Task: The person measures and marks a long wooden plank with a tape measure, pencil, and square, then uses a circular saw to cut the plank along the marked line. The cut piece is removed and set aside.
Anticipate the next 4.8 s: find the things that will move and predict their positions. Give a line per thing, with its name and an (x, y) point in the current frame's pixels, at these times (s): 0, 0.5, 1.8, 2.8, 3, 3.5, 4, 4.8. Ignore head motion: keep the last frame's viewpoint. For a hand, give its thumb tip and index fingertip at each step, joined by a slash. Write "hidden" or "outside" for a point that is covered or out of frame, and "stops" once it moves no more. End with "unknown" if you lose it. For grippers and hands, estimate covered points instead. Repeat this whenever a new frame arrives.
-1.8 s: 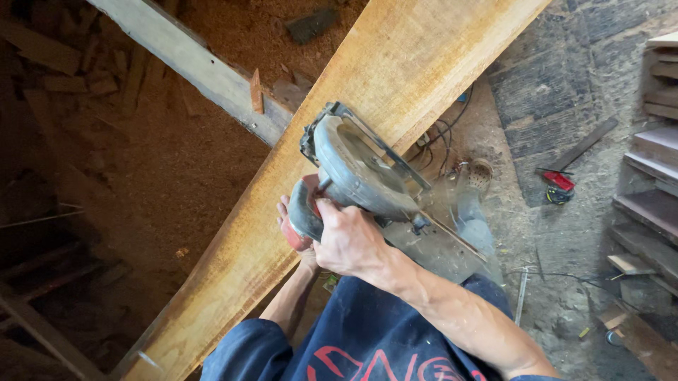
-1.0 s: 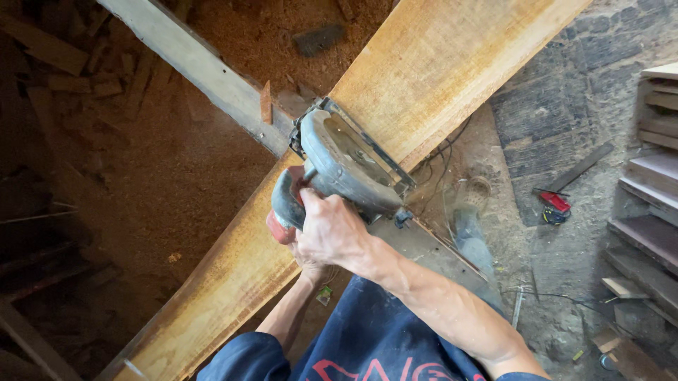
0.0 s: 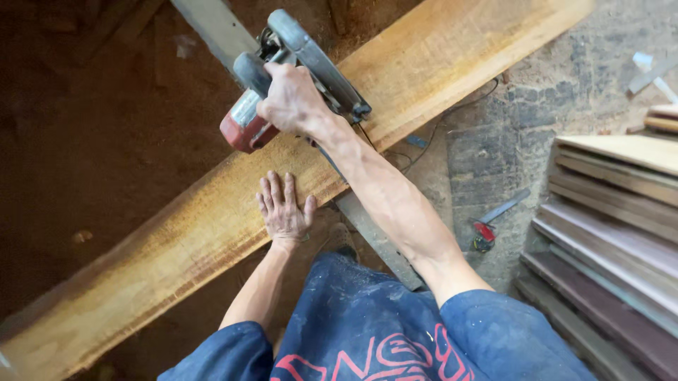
red and grey circular saw: (291, 85) (351, 138) (522, 211) (415, 231) (423, 229) (372, 203) (380, 184) (369, 171)
wooden plank with white paint mark: (207, 233) (186, 239) hidden (237, 203) (244, 198) (263, 170) (282, 151) (283, 149)
right hand: (265, 98)/(266, 82) (357, 189)/(360, 156) (507, 237)/(515, 220) (419, 271)/(425, 246) (415, 267)/(423, 249) (350, 240)/(362, 219) (346, 235)/(346, 207) (333, 221)/(333, 196)

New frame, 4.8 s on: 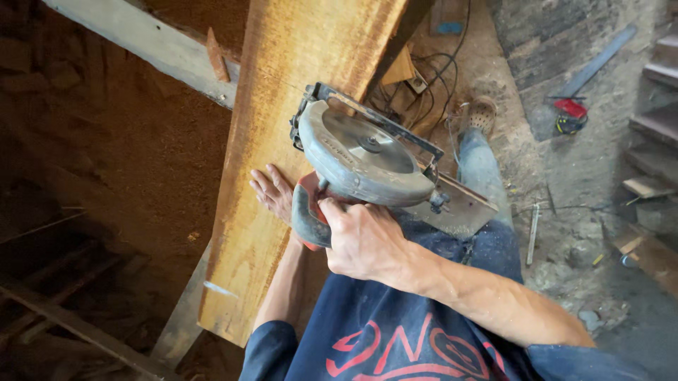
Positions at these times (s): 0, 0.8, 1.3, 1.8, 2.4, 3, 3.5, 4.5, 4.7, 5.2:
red and grey circular saw: (358, 164) (325, 150) (305, 140) (286, 131) (250, 112) (175, 111) (357, 194) (450, 208) (417, 218) (386, 195)
wooden plank with white paint mark: (281, 143) (269, 144) (250, 168) (241, 221) (244, 245) (246, 243) (259, 221) (294, 126) (299, 124) (290, 124)
left hand: (303, 177)/(267, 166) (304, 177)/(273, 166) (291, 170)/(261, 165) (306, 178)/(270, 169) (315, 178)/(273, 167) (318, 176)/(273, 163) (246, 209)/(218, 214) (294, 165)/(257, 149) (301, 182)/(263, 167) (301, 179)/(262, 165)
right hand: (334, 240)/(327, 209) (305, 219)/(304, 202) (284, 209)/(283, 189) (241, 195)/(259, 175) (205, 176)/(219, 151) (178, 162)/(155, 129) (369, 227)/(376, 209) (443, 255)/(453, 225) (405, 261)/(413, 223) (356, 257)/(359, 230)

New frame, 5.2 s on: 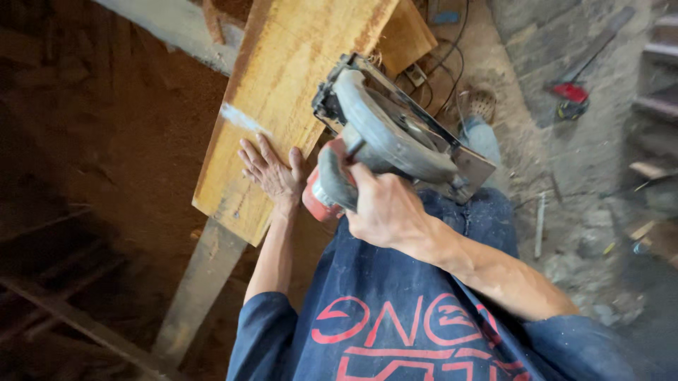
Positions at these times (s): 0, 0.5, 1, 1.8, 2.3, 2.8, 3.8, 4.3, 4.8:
red and grey circular saw: (376, 138) (382, 124) (376, 113) (345, 92) (330, 86) (300, 65) (264, 45) (206, 36) (194, 80)
wooden plank with white paint mark: (286, 95) (281, 81) (283, 73) (281, 86) (269, 101) (248, 125) (231, 178) (234, 187) (255, 159)
left hand: (297, 151)/(258, 137) (294, 153)/(256, 139) (298, 153)/(258, 139) (293, 156)/(262, 142) (291, 155)/(272, 142) (286, 141)/(259, 135) (299, 151)/(262, 139) (306, 156)/(266, 139) (306, 147)/(267, 133)
right hand: (347, 204)/(350, 177) (334, 196)/(336, 165) (327, 188)/(329, 158) (314, 175)/(309, 143) (303, 167)/(298, 132) (276, 147)/(272, 121) (236, 123)/(241, 104) (204, 98)/(201, 80) (178, 84)/(186, 80)

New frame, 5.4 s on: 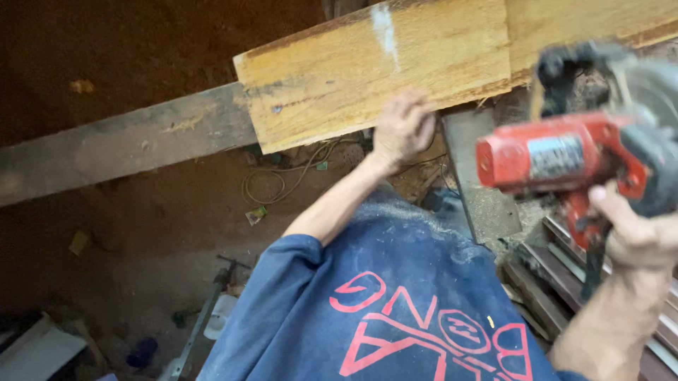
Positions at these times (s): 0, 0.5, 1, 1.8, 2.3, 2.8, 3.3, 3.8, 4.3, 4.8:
red and grey circular saw: (593, 143) outside (605, 180) (547, 162) stops
wooden plank with white paint mark: (376, 69) (376, 69) (376, 69) (376, 69) (376, 69) (350, 62) (303, 90) (275, 110) (294, 69) (203, 120)
cut wooden board with dark edges: (588, 23) (588, 23) (588, 23) (588, 23) (588, 23) outside outside (354, 120) (258, 132) (269, 157)
left hand: (428, 115)/(426, 104) (605, 184)/(601, 176) (563, 176)/(552, 170) (524, 176)/(519, 173) (598, 152)/(598, 150) (376, 90)/(371, 91) (324, 127)/(318, 121) (270, 164)/(273, 154) (306, 192)/(282, 180) (405, 221)/(400, 219)
right hand: (599, 195)/(609, 190) (645, 231)/(666, 217) (578, 186)/(584, 169) (505, 173)/(505, 172) (575, 101)/(553, 97) (649, 22)/(638, 17) outside (398, 94)/(395, 92) (340, 154)/(344, 143) (546, 142)/(538, 142)

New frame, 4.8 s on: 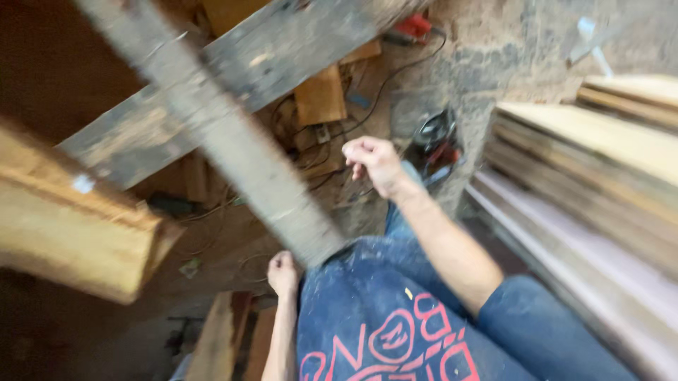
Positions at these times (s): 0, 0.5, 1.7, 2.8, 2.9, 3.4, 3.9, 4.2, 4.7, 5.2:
short cut wooden board: (320, 93) (320, 93) (416, 117) (53, 219) (77, 204) stops
cut wooden board: (233, 13) (233, 13) (233, 13) (233, 13) (233, 13) (233, 13) (233, 13) (233, 13) (233, 13) outside
left hand: (283, 253)/(281, 251) (376, 145)/(369, 145) (399, 154)/(390, 149) (195, 271)/(205, 257) (214, 256)/(227, 245) (380, 11)/(372, 9) outside outside (337, 29)/(328, 43) outside
right hand: (350, 151)/(347, 152) (381, 132)/(376, 133) (443, 158)/(438, 154) (141, 210)/(138, 182) (192, 194)/(194, 177) outside outside (349, 21)/(340, 12) outside outside

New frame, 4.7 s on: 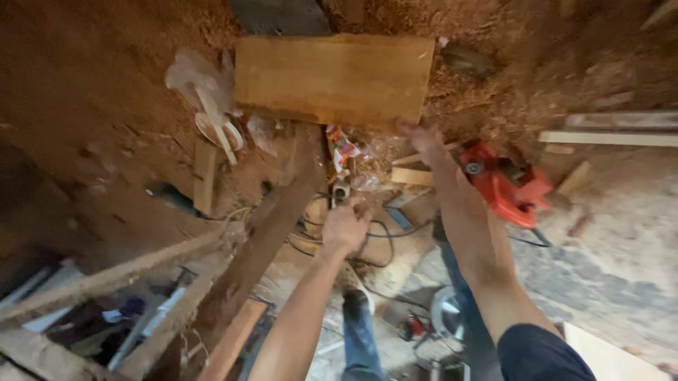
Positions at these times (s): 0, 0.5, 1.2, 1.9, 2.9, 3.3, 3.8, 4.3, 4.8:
wooden plank with white paint mark: (5, 271) (5, 271) (5, 271) (3, 259) (35, 362) (109, 366) (102, 325) (79, 283) (132, 290)
short cut wooden board: outside outside outside outside outside outside (17, 370) (42, 342) (106, 336)
cut wooden board: (334, 80) (514, 250) outside (25, 293) outside (57, 367) (51, 324) (91, 312) (134, 312)
left hand: (374, 211)/(358, 209) (416, 267)/(422, 257) outside outside/(38, 362) outside outside (38, 368)/(46, 352) (75, 342)/(75, 330) (129, 332)/(130, 323)
right hand: (413, 132)/(405, 118) outside outside outside outside outside outside (40, 347)/(50, 339) (105, 348)/(113, 336)

